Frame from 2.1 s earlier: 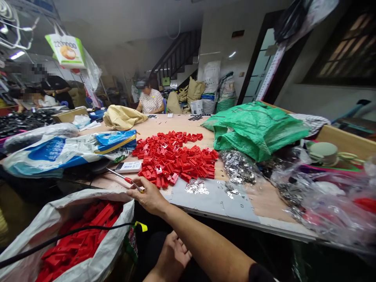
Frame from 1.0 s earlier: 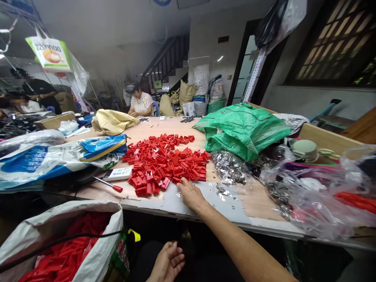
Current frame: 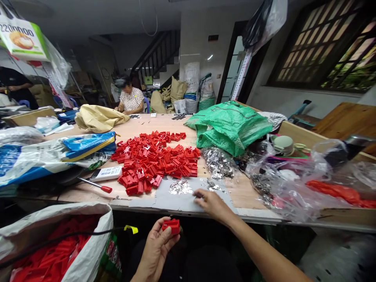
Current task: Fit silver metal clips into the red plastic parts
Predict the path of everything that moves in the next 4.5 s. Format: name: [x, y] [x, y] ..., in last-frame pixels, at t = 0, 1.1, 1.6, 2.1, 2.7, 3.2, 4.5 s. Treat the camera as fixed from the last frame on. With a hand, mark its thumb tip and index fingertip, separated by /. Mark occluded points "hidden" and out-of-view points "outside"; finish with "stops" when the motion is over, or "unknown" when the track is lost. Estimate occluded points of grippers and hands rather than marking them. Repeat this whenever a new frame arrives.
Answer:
small yellow-handled screwdriver: [199, 196] hidden [201, 183] [203, 203] [194, 212] [199, 213] [192, 189]
red plastic part: [172, 227] hidden hidden [179, 211] [180, 216] [184, 222] [174, 212]
silver metal clip: hidden hidden hidden [192, 208] [185, 211] [187, 217] hidden
right hand: [197, 201]/[193, 198] [200, 185]/[202, 185] [200, 186]/[198, 185] [193, 205]/[194, 207] [188, 212]/[187, 217] [189, 217]/[193, 215] [192, 191]/[190, 192]

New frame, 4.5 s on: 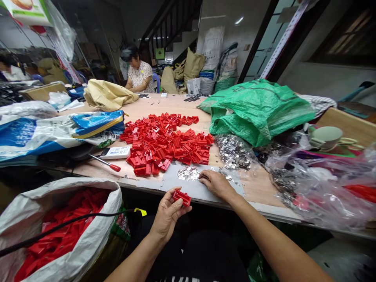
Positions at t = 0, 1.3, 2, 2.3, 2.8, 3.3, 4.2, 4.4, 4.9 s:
small yellow-handled screwdriver: [203, 177] [206, 193] [212, 192] [210, 198] [203, 191] [198, 196] [194, 195] [197, 194] [202, 203]
red plastic part: [182, 198] [190, 196] [193, 196] [194, 198] [189, 188] [190, 188] [190, 188] [189, 190] [190, 199]
left hand: [182, 198]/[180, 188] [196, 200]/[195, 189] [198, 202]/[192, 188] [199, 204]/[195, 189] [192, 193]/[194, 183] [193, 194]/[196, 182] [192, 193]/[196, 183] [193, 195]/[195, 186] [187, 192]/[186, 196]
right hand: [202, 179]/[200, 179] [197, 191]/[201, 196] [205, 193]/[207, 199] [201, 198]/[207, 203] [204, 193]/[198, 192] [201, 195]/[197, 195] [199, 194]/[195, 196] [200, 195]/[195, 194] [203, 205]/[194, 189]

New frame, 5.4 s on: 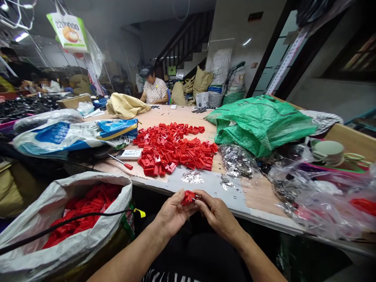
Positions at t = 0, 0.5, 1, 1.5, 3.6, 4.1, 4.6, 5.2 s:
small yellow-handled screwdriver: [198, 198] [169, 186] [144, 177] hidden hidden hidden [205, 191] [197, 202]
red plastic part: hidden hidden hidden [170, 168] hidden hidden [181, 193] [186, 201]
left hand: [184, 190]/[188, 192] [177, 191]/[181, 193] [172, 206]/[177, 208] [169, 206]/[173, 210] unknown
right hand: [196, 201]/[189, 195] [188, 197]/[188, 199] [139, 185]/[137, 172] [171, 173]/[172, 162] unknown

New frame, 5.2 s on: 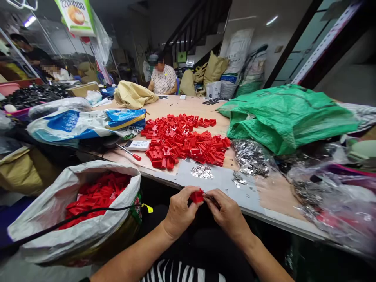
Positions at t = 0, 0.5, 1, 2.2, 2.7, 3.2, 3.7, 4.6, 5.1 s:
small yellow-handled screwdriver: [209, 199] [221, 197] [213, 203] [215, 178] [205, 172] [211, 172] [207, 191] [215, 190] [207, 191]
red plastic part: [197, 197] [199, 197] [202, 208] [193, 191] [189, 188] [190, 186] [195, 187] [199, 183] [200, 183]
left hand: [199, 200]/[202, 189] [201, 202]/[202, 192] [206, 213]/[209, 204] [196, 195]/[191, 186] [192, 192]/[189, 181] [191, 186]/[189, 176] [198, 188]/[195, 175] [203, 190]/[205, 178] [203, 189]/[207, 179]
right hand: [206, 198]/[203, 199] [211, 196]/[210, 196] [209, 206]/[210, 205] [213, 179]/[211, 178] [203, 173]/[204, 175] [208, 173]/[206, 172] [206, 193]/[202, 195] [213, 191]/[207, 188] [211, 191]/[205, 190]

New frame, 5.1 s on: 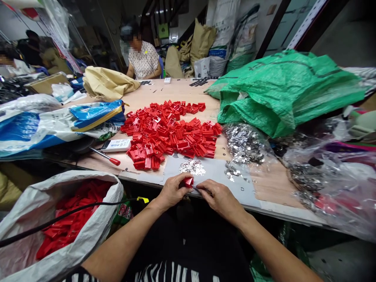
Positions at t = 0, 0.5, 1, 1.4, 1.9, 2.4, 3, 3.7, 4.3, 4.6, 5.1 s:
small yellow-handled screwdriver: [197, 190] [196, 189] [196, 189] [197, 187] [196, 186] [195, 188] [194, 196] [187, 195] [176, 186] [172, 183] [166, 178]
red plastic part: [188, 183] [188, 183] [189, 182] [188, 183] [190, 183] [186, 185] [181, 196] [178, 197] [98, 196] hidden hidden
left hand: [192, 189]/[196, 177] [193, 189]/[197, 177] [192, 189]/[197, 178] [192, 189]/[197, 177] [191, 189]/[198, 178] [193, 192]/[194, 183] [176, 185]/[183, 187] [172, 186]/[180, 189] [149, 189]/[163, 184] [147, 190]/[158, 192] [154, 184]/[161, 185]
right hand: [201, 189]/[195, 188] [200, 189]/[194, 189] [200, 187]/[197, 190] [199, 187]/[196, 190] [199, 188]/[196, 190] [199, 189]/[194, 190] [191, 202]/[183, 185] [186, 194]/[178, 190] [112, 207]/[108, 191] [144, 175]/[140, 167] [162, 180]/[158, 182]

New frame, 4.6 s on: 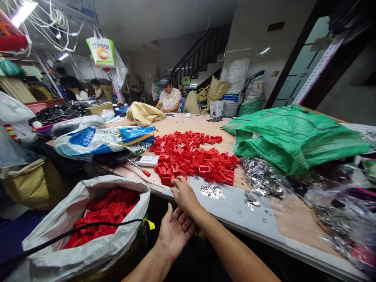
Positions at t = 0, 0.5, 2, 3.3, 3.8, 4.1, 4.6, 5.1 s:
small yellow-handled screwdriver: [198, 199] [191, 195] [244, 199] [226, 221] [233, 223] [230, 225] [231, 234] [229, 203]
red plastic part: hidden [185, 188] [207, 218] [212, 220] [213, 223] [214, 229] [216, 236] [206, 220]
left hand: [174, 203]/[182, 207] [179, 200]/[184, 202] [212, 222]/[205, 211] [217, 226]/[217, 212] [217, 229]/[216, 214] [220, 235]/[221, 220] [222, 245]/[222, 230] [210, 225]/[204, 213]
right hand: [172, 189]/[169, 182] [188, 195]/[184, 197] [242, 198]/[241, 198] [221, 219]/[217, 223] [222, 221]/[225, 223] [219, 226]/[226, 228] [225, 237]/[227, 235] [222, 204]/[222, 206]

